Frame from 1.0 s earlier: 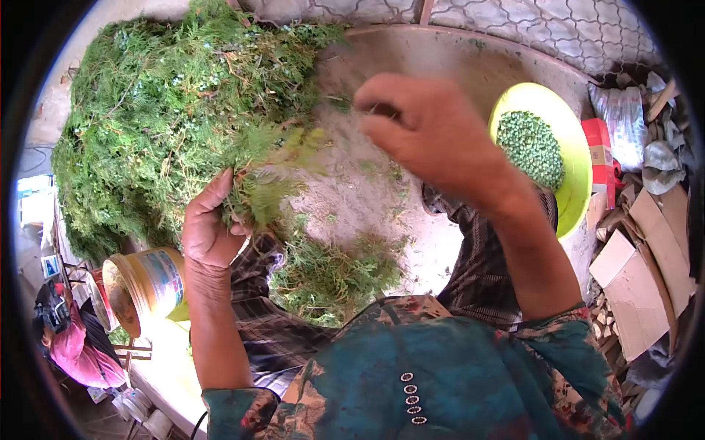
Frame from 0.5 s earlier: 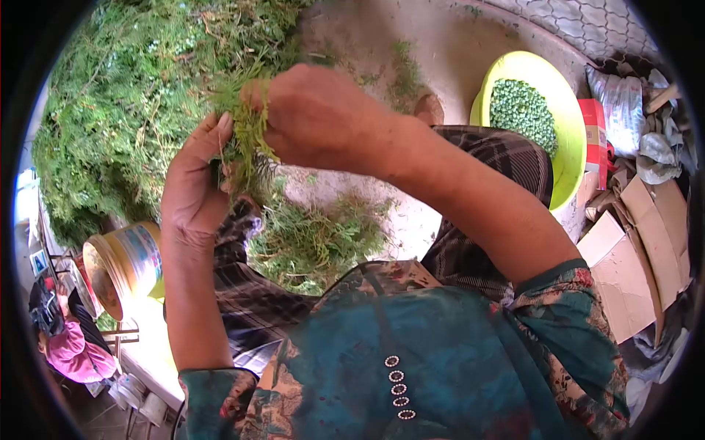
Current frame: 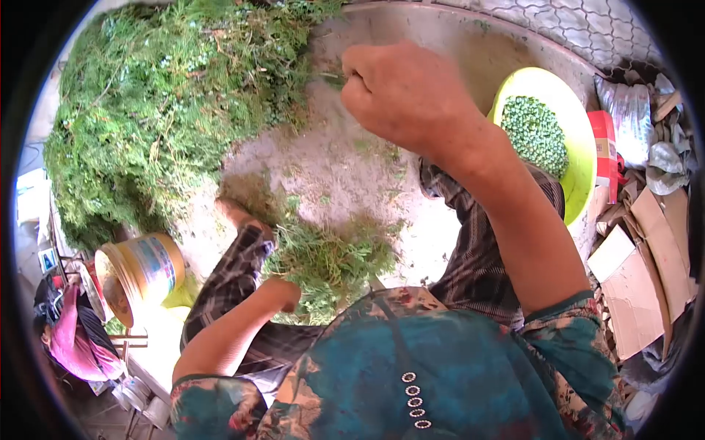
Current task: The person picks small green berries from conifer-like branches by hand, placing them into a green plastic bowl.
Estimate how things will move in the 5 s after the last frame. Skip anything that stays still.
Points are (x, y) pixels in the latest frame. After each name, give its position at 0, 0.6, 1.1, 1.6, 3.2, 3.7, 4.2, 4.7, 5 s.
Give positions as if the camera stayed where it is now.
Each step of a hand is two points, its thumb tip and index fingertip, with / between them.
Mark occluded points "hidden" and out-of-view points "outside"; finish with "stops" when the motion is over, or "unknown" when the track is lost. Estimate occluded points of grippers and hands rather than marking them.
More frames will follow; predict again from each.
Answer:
conifer branch with brown stem: hidden hidden (220, 89) hidden hidden hidden (268, 46) (274, 134) (336, 224)
handful of small green berries: hidden (352, 63) (340, 79) hidden hidden hidden hidden hidden (443, 28)
left hand: (283, 306)/(286, 301) (222, 88)/(205, 89) (208, 102)/(214, 100) (294, 87)/(300, 83) unknown
right hand: (362, 80)/(372, 81) (346, 69)/(353, 77) (334, 88)/(339, 85) (302, 107)/(303, 100) unknown

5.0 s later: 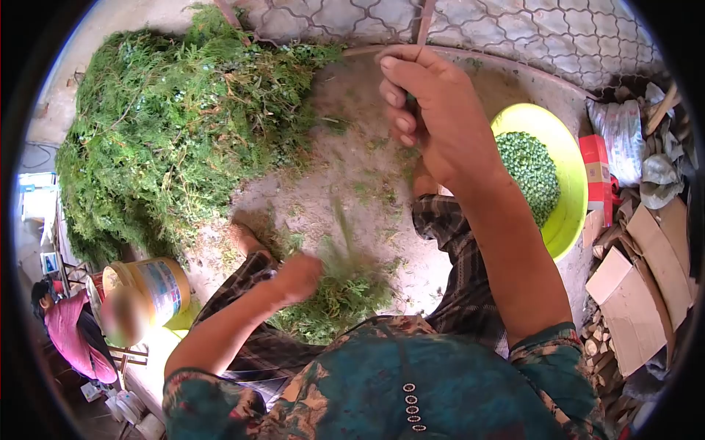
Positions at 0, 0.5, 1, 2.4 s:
small thin conifer sprig: hidden hidden (231, 116) (301, 110)
left hand: (310, 279)/(316, 273) (254, 134)/(255, 120) (232, 129)/(228, 126) (277, 117)/(282, 116)
right hand: (392, 63)/(386, 66) (367, 73)/(360, 77) (340, 81)/(337, 86) (336, 97)/(338, 94)

